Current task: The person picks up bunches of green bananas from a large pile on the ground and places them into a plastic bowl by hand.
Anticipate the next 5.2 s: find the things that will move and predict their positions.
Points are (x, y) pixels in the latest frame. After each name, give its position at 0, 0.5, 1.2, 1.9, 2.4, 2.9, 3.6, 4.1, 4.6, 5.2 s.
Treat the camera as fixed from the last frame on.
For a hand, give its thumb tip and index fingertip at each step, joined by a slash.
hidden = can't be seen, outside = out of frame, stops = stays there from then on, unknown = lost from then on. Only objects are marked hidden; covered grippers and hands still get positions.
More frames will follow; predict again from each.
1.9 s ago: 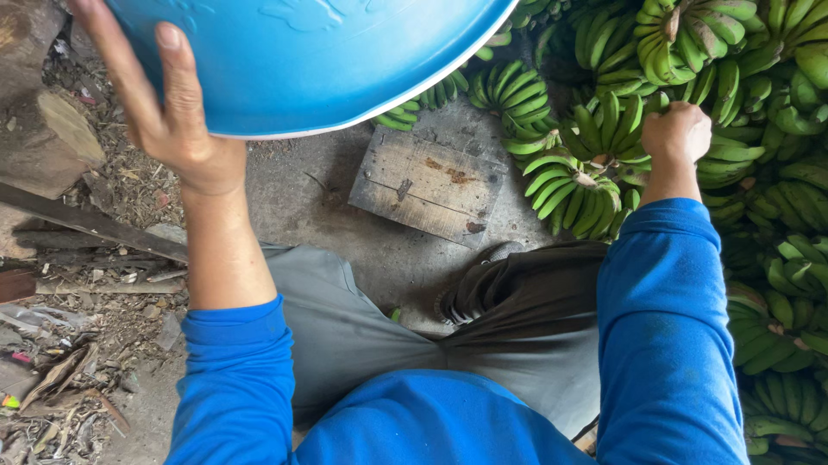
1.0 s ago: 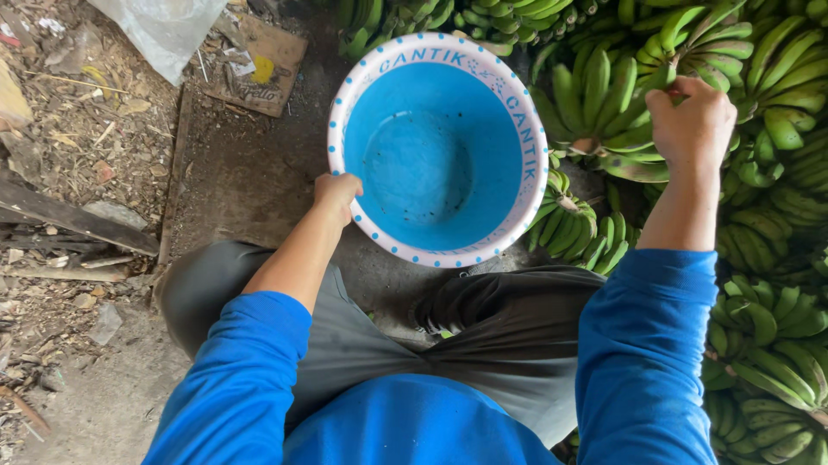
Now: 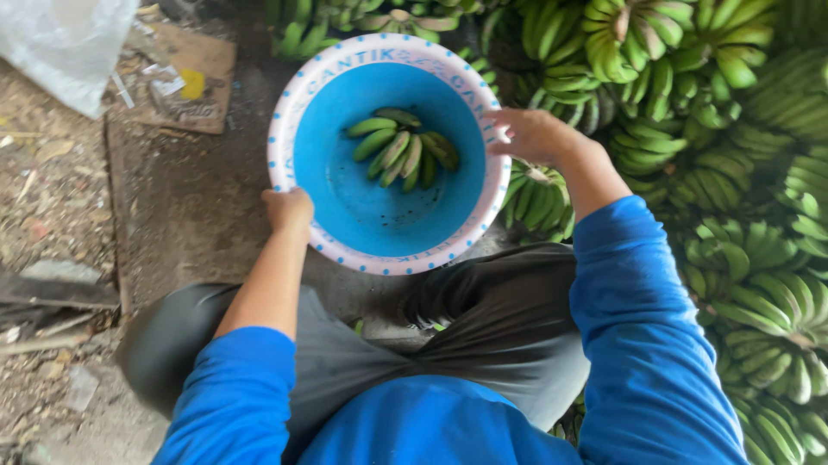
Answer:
green banana bunch: (537, 200) (539, 190) (587, 180) (383, 153) stops
green banana bunch: (588, 207) (588, 207) (588, 207) (588, 207) (588, 207) (578, 208) (619, 172) (419, 182) (414, 219) (414, 219)
green banana bunch: (632, 255) (632, 255) (632, 255) (632, 255) (632, 255) (632, 255) (632, 255) (632, 255) (598, 250) (594, 250)
left hand: (293, 187)/(276, 191) (252, 140)/(211, 126) (319, 85)/(292, 83) (304, 99)/(279, 96) unknown
right hand: (496, 153)/(490, 116) (543, 198)/(554, 166) (626, 169)/(624, 134) (414, 181)/(395, 152) (591, 221)/(623, 201) (541, 221)/(563, 189) (647, 154)/(678, 118) (405, 240)/(387, 210) (607, 252)/(649, 232) (603, 243)/(619, 258)

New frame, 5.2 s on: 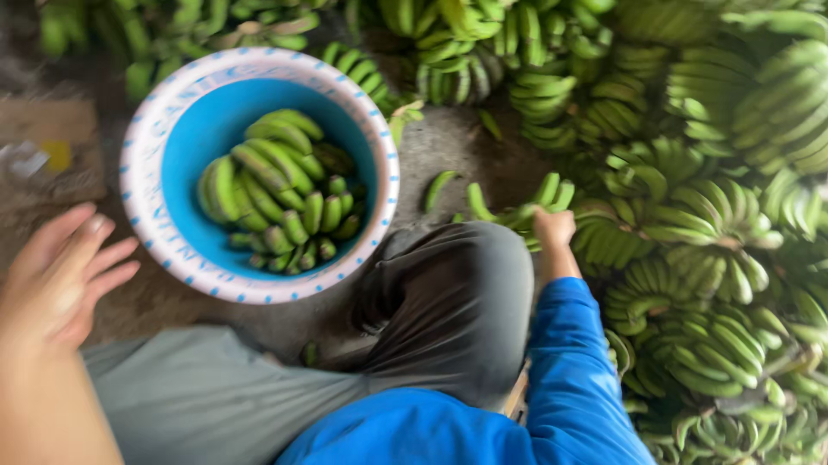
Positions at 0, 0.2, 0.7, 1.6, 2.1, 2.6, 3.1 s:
green banana bunch: (528, 213) (530, 200) (305, 105) (246, 174) stops
green banana bunch: hidden hidden hidden (495, 258) (495, 185) (303, 168) (303, 168)
left hand: (102, 227)/(92, 210) (128, 210)/(124, 191) (163, 200)/(135, 176) (129, 258)/(102, 230) (200, 242)/(166, 203) (190, 250)/(164, 205) (137, 230)/(103, 207)
right hand: (535, 204)/(555, 215) (547, 185)/(555, 180) (393, 159)/(337, 150) (488, 273)/(506, 273) (518, 192)/(541, 180) (441, 190)/(436, 175) (665, 234)/(663, 249)

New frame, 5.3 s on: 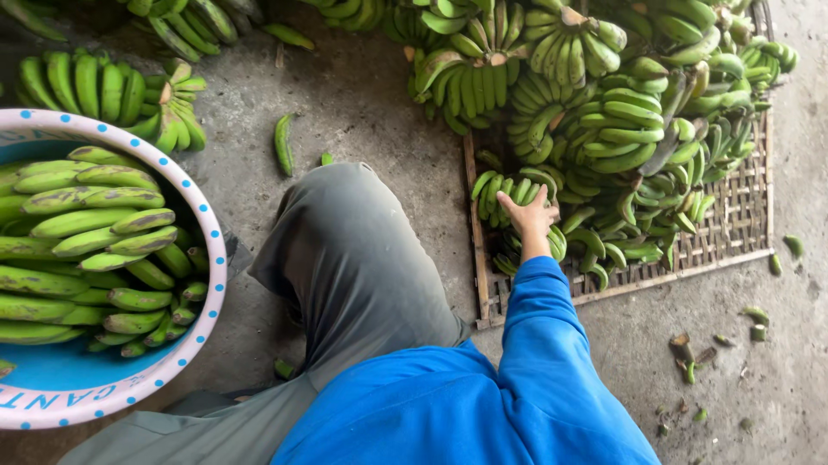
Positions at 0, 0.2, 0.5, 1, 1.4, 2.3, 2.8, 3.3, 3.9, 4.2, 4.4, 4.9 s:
green banana bunch: (507, 198) (518, 193) (460, 84) (51, 284) (88, 314) (119, 319) stops
green banana bunch: (533, 248) (533, 248) (533, 248) hidden hidden (515, 238) (509, 238) (499, 129) outside outside outside outside
right hand: (496, 196)/(547, 180) (502, 196)/(543, 179) (439, 114)/(469, 80) (13, 207)/outside (152, 341)/(55, 293) (497, 245)/(541, 222) (508, 251)/(531, 229) (529, 144)/(543, 139) outside (56, 200)/outside (149, 128)/(99, 58) outside

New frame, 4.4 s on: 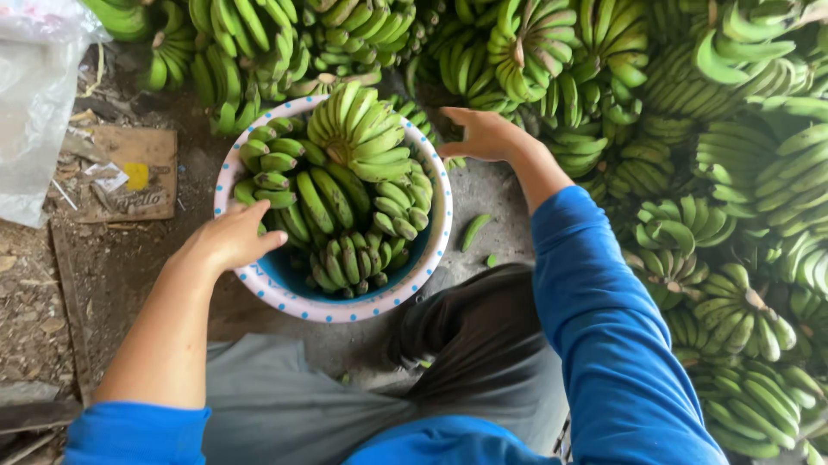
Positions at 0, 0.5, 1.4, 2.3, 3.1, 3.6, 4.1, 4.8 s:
green banana bunch: (269, 161) (269, 161) (285, 142) (269, 120) (269, 120) (269, 120) (269, 120) hidden
green banana bunch: (546, 36) (577, 10) (456, 14) (289, 225) (317, 240) stops
green banana bunch: (508, 62) (508, 62) hidden (549, 21) (327, 132) (307, 172) (301, 167) (305, 173)
green banana bunch: (463, 67) (463, 67) (463, 67) (463, 67) (459, 97) (458, 110) (459, 105) (357, 112)
left hand: (280, 238)/(261, 199) (286, 248)/(269, 203) (238, 150)/(231, 133) (339, 245)/(296, 191) (271, 134)/(240, 81) (339, 196)/(287, 142) (319, 181)/(286, 131) (316, 203)/(300, 130)
right hand: (442, 153)/(449, 102) (550, 57)/(575, 34) (509, 98)/(484, 86) (541, 87)/(567, 68) (424, 114)/(418, 103) (471, 134)/(496, 111) (474, 117)/(491, 114) (430, 116)/(423, 117)

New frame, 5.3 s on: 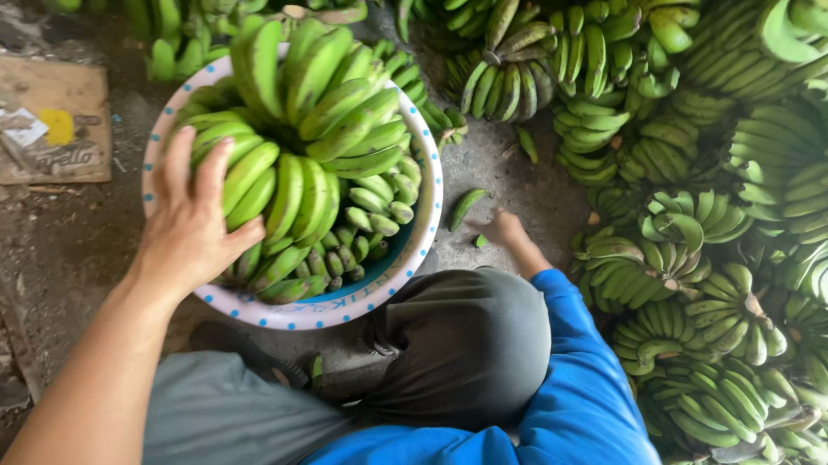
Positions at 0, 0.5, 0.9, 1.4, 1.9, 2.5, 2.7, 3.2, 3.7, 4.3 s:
green banana bunch: (265, 181) (264, 171) (263, 175) (267, 175) (277, 159) (261, 168) (241, 168) (233, 180) stops
single green banana: (464, 207) (468, 192) (492, 171) (368, 266) (368, 266) (368, 266) hidden hidden hidden hidden
green banana bunch: (444, 125) (444, 125) (444, 125) (444, 125) (465, 141) (413, 196) (334, 242) (334, 246) (321, 274) (326, 240)
green banana bunch: (401, 75) (401, 75) (401, 75) (401, 75) (401, 75) (401, 75) (401, 75) (401, 75) (401, 75) (422, 75)
left hand: (259, 232)/(221, 141) (251, 222)/(210, 128) (253, 216)/(211, 125) (258, 214)/(217, 125) (278, 203)/(242, 115) (284, 199)/(256, 112) (275, 200)/(248, 120) (359, 325)/(392, 260) (368, 317)/(368, 290) (354, 293)/(363, 270)
right hand: (462, 221)/(492, 206) (462, 222)/(469, 200) (484, 207)/(482, 186) (466, 168)/(454, 139) (484, 153)/(481, 146) (446, 210)/(426, 195) (386, 263)/(370, 251) (418, 263)/(429, 228) (424, 125)/(401, 97) (442, 128)/(438, 86)

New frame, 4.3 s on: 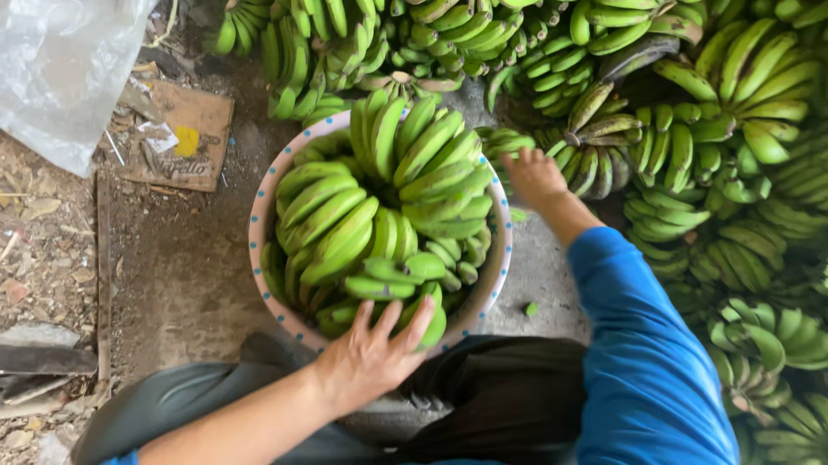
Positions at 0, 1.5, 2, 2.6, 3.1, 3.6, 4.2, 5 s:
green banana bunch: (395, 297) (327, 363) (320, 322) (338, 314) (347, 324) (351, 344) stops
green banana bunch: (505, 152) (448, 312) (461, 281) stops
small brownish green banana bunch: (602, 116) (602, 116) (602, 116) (602, 116) (602, 116) (602, 116) (633, 120) (370, 403)
left hand: (410, 354)/(423, 333) (326, 352)/(360, 360) (290, 310)/(271, 302) (341, 316)/(294, 303) (342, 333)/(277, 319) (234, 317)/(183, 291) (229, 275)/(223, 256) (406, 364)/(381, 271)
right hand: (506, 197)/(510, 158) (414, 367)/(437, 321) (339, 331)/(367, 292) (370, 367)/(404, 342) (398, 379)/(425, 328) (549, 237)/(564, 204) (619, 145)/(618, 120) (476, 310)/(456, 283)

